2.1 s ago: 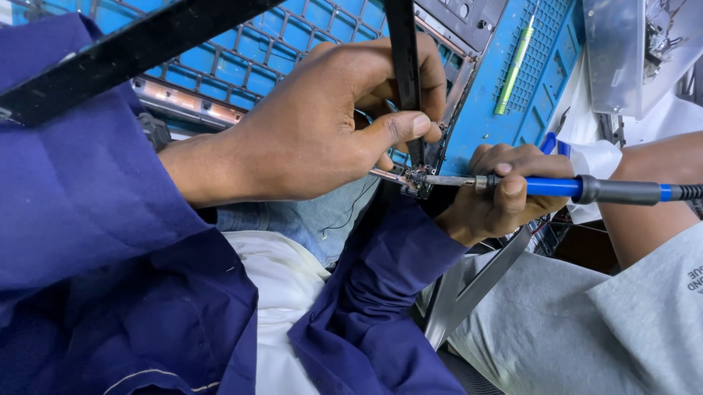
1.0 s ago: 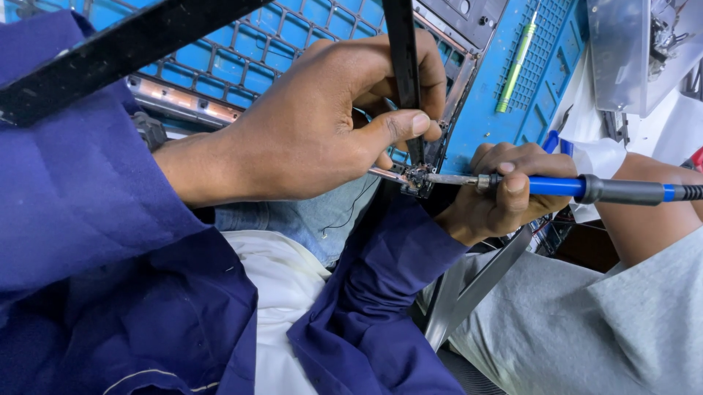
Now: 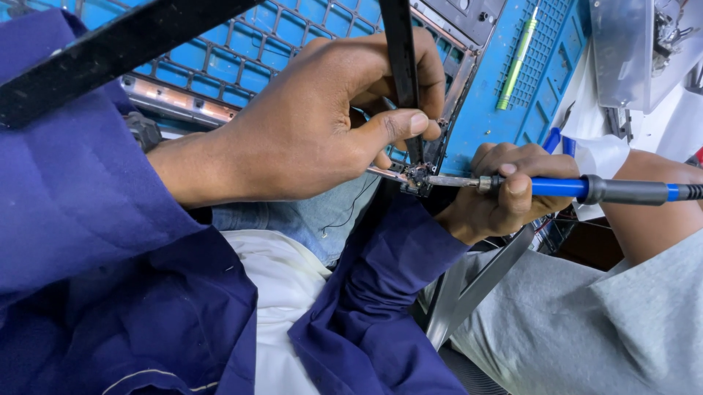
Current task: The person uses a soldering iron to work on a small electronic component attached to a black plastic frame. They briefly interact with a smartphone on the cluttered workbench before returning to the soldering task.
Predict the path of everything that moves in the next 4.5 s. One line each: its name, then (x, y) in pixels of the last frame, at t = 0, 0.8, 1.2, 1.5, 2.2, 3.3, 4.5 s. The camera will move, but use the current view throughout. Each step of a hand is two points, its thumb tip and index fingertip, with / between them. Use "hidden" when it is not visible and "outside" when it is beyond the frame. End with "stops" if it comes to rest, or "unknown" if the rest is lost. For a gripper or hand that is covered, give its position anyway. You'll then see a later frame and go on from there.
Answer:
blue and grey soldering iron: (571, 189) (602, 177) (595, 173) (595, 174) (589, 173) (580, 174) (579, 176)
black L-shaped plastic strip: (395, 16) outside outside outside outside outside outside
left hand: (431, 117)/(433, 117) (444, 114)/(443, 107) (451, 103)/(447, 88) (452, 111)/(450, 97) (452, 107)/(447, 92) (447, 103)/(444, 92) (446, 101)/(443, 90)
right hand: (515, 167)/(516, 174) (554, 173)/(533, 163) (540, 165)/(535, 157) (544, 163)/(536, 156) (536, 157)/(526, 156) (529, 158)/(516, 156) (524, 158)/(513, 157)

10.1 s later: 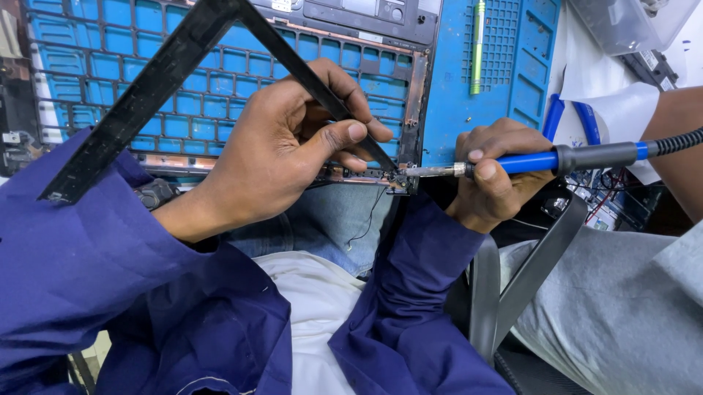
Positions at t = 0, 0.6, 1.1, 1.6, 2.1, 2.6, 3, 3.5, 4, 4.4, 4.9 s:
black L-shaped plastic strip: (267, 35) (266, 35) (261, 34) (263, 35) (266, 36) (266, 38) (269, 39) (269, 41) (270, 42) (271, 43) (278, 44)

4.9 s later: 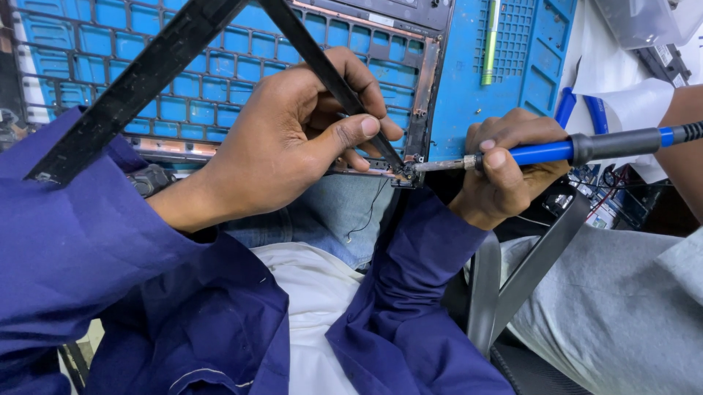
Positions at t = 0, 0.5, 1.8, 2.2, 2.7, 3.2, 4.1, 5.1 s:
blue and grey soldering iron: (559, 150) (554, 152) (553, 158) (553, 160) (552, 162) (552, 164) (557, 157) (552, 154)
right hand: (489, 146)/(492, 148) (484, 147)/(487, 149) (481, 152)/(488, 152) (481, 153)/(487, 153) (480, 155)/(486, 155) (479, 159)/(486, 156) (487, 152)/(492, 152) (483, 147)/(487, 149)

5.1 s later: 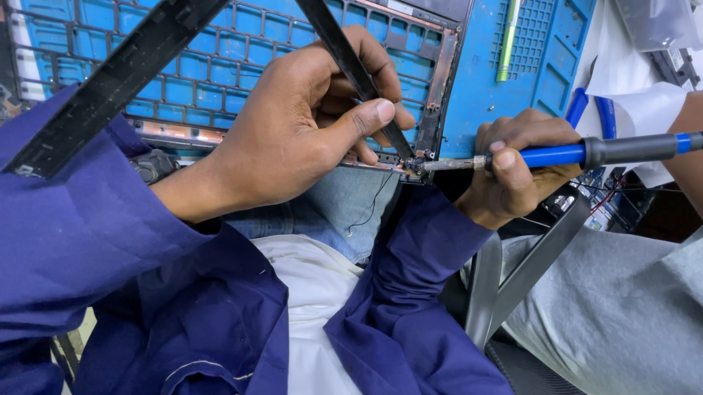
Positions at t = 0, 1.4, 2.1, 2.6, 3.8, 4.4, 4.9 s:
blue and grey soldering iron: (570, 155) (577, 155) (569, 154) (571, 154) (593, 145) (579, 161) (573, 168)
black L-shaped plastic strip: (319, 15) (318, 17) (323, 21) (323, 21) (331, 30) (333, 37) (336, 38)
right hand: (499, 145)/(503, 147) (505, 146)/(510, 148) (498, 145)/(502, 147) (499, 145)/(503, 147) (519, 147)/(557, 132) (503, 156)/(516, 154) (498, 163)/(516, 155)

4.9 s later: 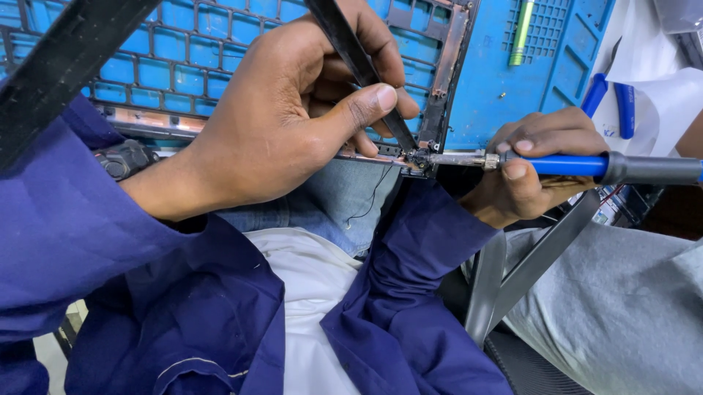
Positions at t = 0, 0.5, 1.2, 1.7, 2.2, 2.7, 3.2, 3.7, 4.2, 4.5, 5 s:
blue and grey soldering iron: (592, 166) (590, 168) (590, 163) (594, 161) (587, 158) (589, 159) (594, 156) (596, 156) (594, 164) (596, 165) (605, 157)
black L-shaped plastic strip: (328, 14) (327, 13) (329, 15) (329, 14) (330, 18) (330, 16) (329, 16) (327, 19) (329, 19) (325, 22) (309, 18)
left hand: (397, 94)/(393, 86) (394, 94)/(391, 86) (395, 94)/(392, 86) (395, 95)/(390, 88) (396, 96)/(389, 88) (396, 92)/(390, 84) (395, 94)/(392, 86) (393, 95)/(388, 88) (404, 106)/(399, 98) (396, 94)/(395, 86) (378, 77)/(375, 68)
right hand: (509, 158)/(528, 149) (507, 159)/(524, 154) (507, 159)/(520, 151) (509, 156)/(524, 148) (502, 154)/(517, 148) (507, 154)/(520, 148) (514, 149)/(526, 144) (515, 152)/(527, 143) (514, 167)/(525, 150) (520, 167)/(528, 150) (515, 144)/(536, 144)

